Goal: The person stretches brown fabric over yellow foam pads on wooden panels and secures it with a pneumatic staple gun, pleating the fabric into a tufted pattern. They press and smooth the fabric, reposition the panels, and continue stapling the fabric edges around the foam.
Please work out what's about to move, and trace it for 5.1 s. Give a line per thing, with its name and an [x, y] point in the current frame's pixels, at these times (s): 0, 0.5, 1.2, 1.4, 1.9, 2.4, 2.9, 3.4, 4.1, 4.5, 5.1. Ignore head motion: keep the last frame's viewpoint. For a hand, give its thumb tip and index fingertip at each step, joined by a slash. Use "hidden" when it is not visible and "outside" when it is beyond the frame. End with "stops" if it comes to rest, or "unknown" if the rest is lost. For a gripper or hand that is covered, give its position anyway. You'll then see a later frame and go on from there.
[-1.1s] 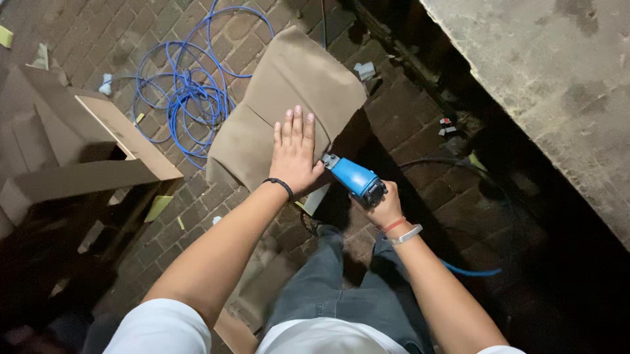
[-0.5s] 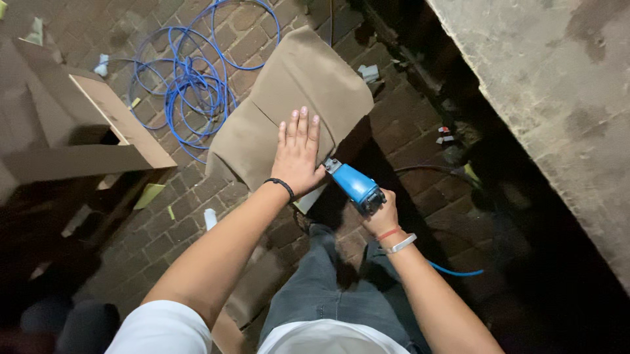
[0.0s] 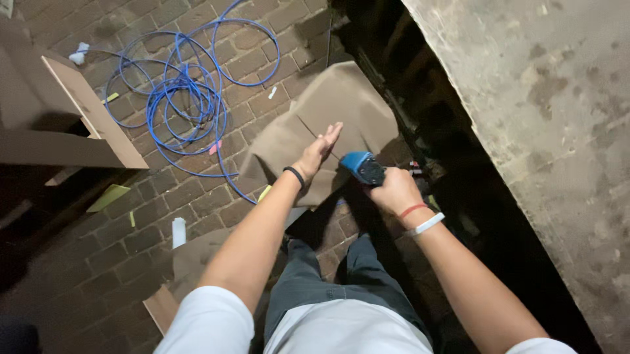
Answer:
blue pneumatic staple gun: [364, 168] [366, 152] [327, 117] [330, 114] [472, 60] [469, 72] [469, 72] [469, 72] [469, 72] [469, 72] [436, 52]
wooden panel with brown fabric and foam: [325, 133] [334, 136] [321, 140] [317, 142] [326, 151] [304, 162] [271, 194] [232, 221] [227, 229] [240, 225] [247, 234]
left hand: [338, 136]/[348, 118] [318, 148]/[325, 121] [293, 132]/[286, 95] [290, 132]/[284, 96] [315, 112]/[296, 103] [287, 111]/[284, 114] [220, 163]/[232, 174] [201, 177]/[214, 182] [220, 185]/[228, 186] [225, 208]/[227, 185] [240, 217]/[238, 190]
right hand: [370, 187]/[380, 183] [367, 175]/[379, 167] [338, 139]/[351, 134] [342, 138]/[357, 132] [457, 82]/[479, 53] [335, 141]/[337, 126] [294, 189]/[280, 188] [217, 195]/[206, 165] [222, 198]/[226, 200] [281, 166]/[281, 162] [423, 82]/[443, 58]

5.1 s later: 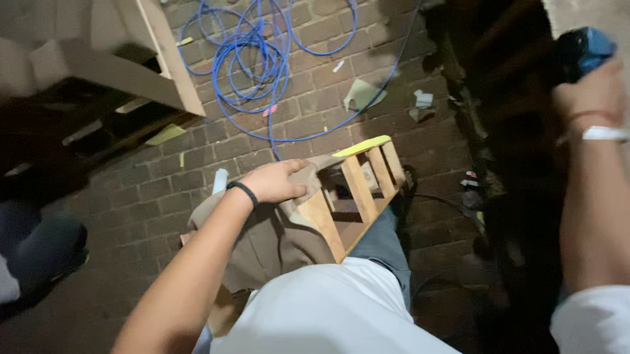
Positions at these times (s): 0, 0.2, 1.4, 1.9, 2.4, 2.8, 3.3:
blue pneumatic staple gun: [585, 57] [450, 116] [415, 141] [603, 124] [616, 120] hidden hidden
left hand: [304, 190]/[305, 162] [305, 192]/[306, 161] [297, 212]/[310, 161] [312, 178]/[311, 172] [305, 151]/[313, 155] [272, 152]/[286, 152] [265, 152]/[278, 154]
right hand: [550, 90]/[587, 66] [445, 144]/[455, 134] [410, 166]/[412, 154] [567, 134]/[603, 94] [343, 190]/[338, 166] [312, 192]/[319, 165] [314, 183]/[311, 169]

